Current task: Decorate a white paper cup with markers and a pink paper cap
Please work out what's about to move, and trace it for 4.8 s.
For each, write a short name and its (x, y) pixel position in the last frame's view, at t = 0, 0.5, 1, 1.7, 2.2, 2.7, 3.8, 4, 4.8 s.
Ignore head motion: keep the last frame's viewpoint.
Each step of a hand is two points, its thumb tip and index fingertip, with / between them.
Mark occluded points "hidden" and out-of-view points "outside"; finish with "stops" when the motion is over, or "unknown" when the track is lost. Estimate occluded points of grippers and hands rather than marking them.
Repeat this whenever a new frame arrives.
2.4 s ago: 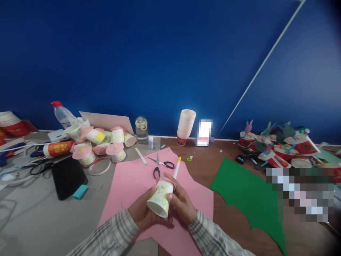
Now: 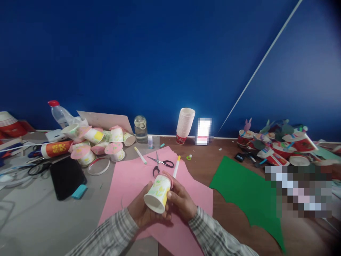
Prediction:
white paper cup with green and yellow drawings: (158, 194) (164, 209) (153, 194) (159, 202) (161, 202) (162, 203) (167, 210) (163, 206) (157, 203)
pink paper cap: hidden (165, 187) (161, 184) (167, 193) (166, 193) (164, 188) (174, 179) (173, 177) (170, 181)
left hand: (151, 183)/(170, 193) (163, 207)/(166, 185) (162, 198)/(159, 176) (168, 205)/(166, 182) unknown

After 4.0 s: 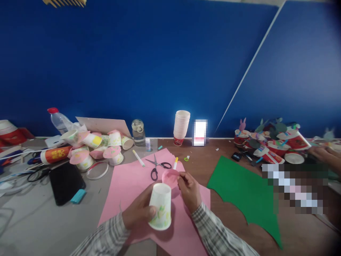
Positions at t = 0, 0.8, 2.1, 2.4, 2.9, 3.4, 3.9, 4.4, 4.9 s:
white paper cup with green and yellow drawings: (160, 207) (154, 204) (160, 204) (163, 204) (160, 204) (157, 201) stops
pink paper cap: (170, 178) (167, 182) (171, 178) (167, 183) (162, 187) (160, 187) (159, 186) (165, 196) (164, 199)
left hand: (155, 211)/(160, 185) (146, 201)/(159, 190) (157, 204)/(163, 184) (161, 205)/(165, 185) (164, 207)/(162, 182) (162, 205)/(161, 181) (163, 204)/(160, 180) (169, 205)/(168, 184) (167, 205)/(168, 185)
right hand: (179, 177)/(175, 178) (172, 185)/(168, 181) (179, 180)/(175, 177) (176, 187)/(169, 182) (172, 192)/(163, 187) (168, 194)/(160, 189) (166, 198)/(159, 191) (165, 210)/(163, 179) (157, 208)/(158, 185)

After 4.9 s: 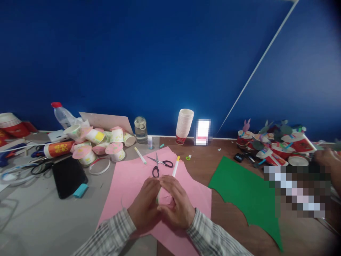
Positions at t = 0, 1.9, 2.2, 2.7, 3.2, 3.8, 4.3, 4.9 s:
pink paper cap: (166, 196) (163, 177) (165, 179) (164, 178) (164, 178) (164, 177) (164, 177) (161, 176)
left hand: (168, 202)/(170, 183) (153, 187)/(167, 186) (155, 187)/(171, 190) (157, 189)/(171, 187) (156, 188)/(169, 187) (156, 187)/(169, 187) (157, 187)/(169, 186) (158, 189)/(164, 179)
right hand: (159, 205)/(160, 182) (169, 190)/(166, 168) (169, 191)/(162, 171) (169, 191)/(163, 173) (167, 191)/(162, 173) (167, 191)/(162, 174) (168, 190)/(162, 174) (170, 186)/(169, 167)

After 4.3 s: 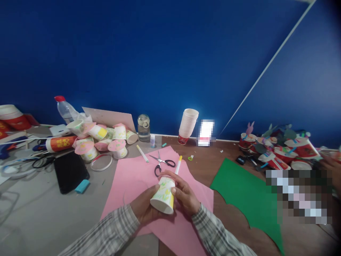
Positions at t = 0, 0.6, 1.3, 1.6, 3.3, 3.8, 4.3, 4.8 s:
white paper cup with green and yellow drawings: (164, 195) (165, 192) (150, 182) (156, 188) stops
pink paper cap: (168, 176) (165, 175) (160, 177) (156, 178) stops
white marker with yellow end: (178, 166) (178, 166) (178, 166) (178, 166) (180, 162) (171, 193) (176, 199) (184, 202)
yellow marker cap: (181, 157) (181, 157) (181, 157) (181, 157) (180, 143) (147, 191) (155, 203) hidden
left hand: (161, 186)/(173, 185) (162, 187)/(167, 178) (159, 188)/(154, 168) (160, 188)/(154, 170) (139, 174)/(140, 158) (150, 193)/(152, 192) (161, 209)/(160, 204) (165, 214)/(167, 220)
right hand: (172, 189)/(166, 172) (173, 185)/(172, 166) (178, 183)/(176, 164) (176, 185)/(173, 168) (183, 163)/(182, 149) (172, 197)/(165, 191) (163, 204)/(161, 203) (171, 202)/(169, 210)

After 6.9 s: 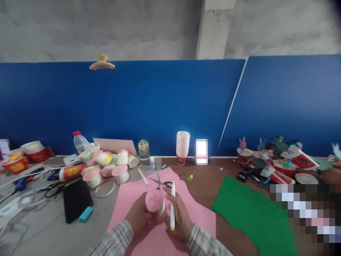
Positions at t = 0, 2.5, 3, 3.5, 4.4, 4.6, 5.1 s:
white paper cup with green and yellow drawings: (159, 210) (159, 216) stops
white marker with yellow end: (173, 207) (174, 218) (178, 222) (175, 219) (174, 223) stops
left hand: (162, 215)/(159, 196) (156, 218)/(157, 205) unknown
right hand: (163, 213)/(165, 195) (167, 217)/(163, 211) (171, 218)/(168, 213) (167, 218)/(164, 212) (166, 221)/(162, 216) stops

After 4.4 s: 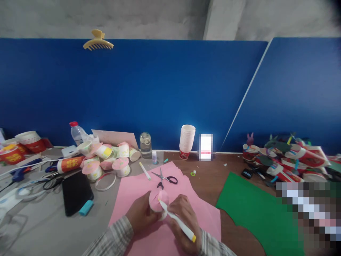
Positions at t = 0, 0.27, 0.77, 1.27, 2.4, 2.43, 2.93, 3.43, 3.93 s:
white marker with yellow end: (179, 222) (179, 221) (180, 221) (180, 222) (179, 213) (178, 213) (179, 215) (180, 217) (179, 220)
left hand: (159, 211)/(158, 204) (158, 211)/(159, 203) (159, 212)/(159, 203) (158, 212)/(160, 203) (161, 209)/(162, 197) stops
right hand: (170, 219)/(167, 214) (171, 217)/(168, 214) (171, 219)/(167, 215) (171, 219)/(168, 216) (170, 212)/(167, 205) (170, 212)/(167, 205) (170, 211)/(168, 206) (171, 214)/(168, 210) (171, 216)/(168, 213)

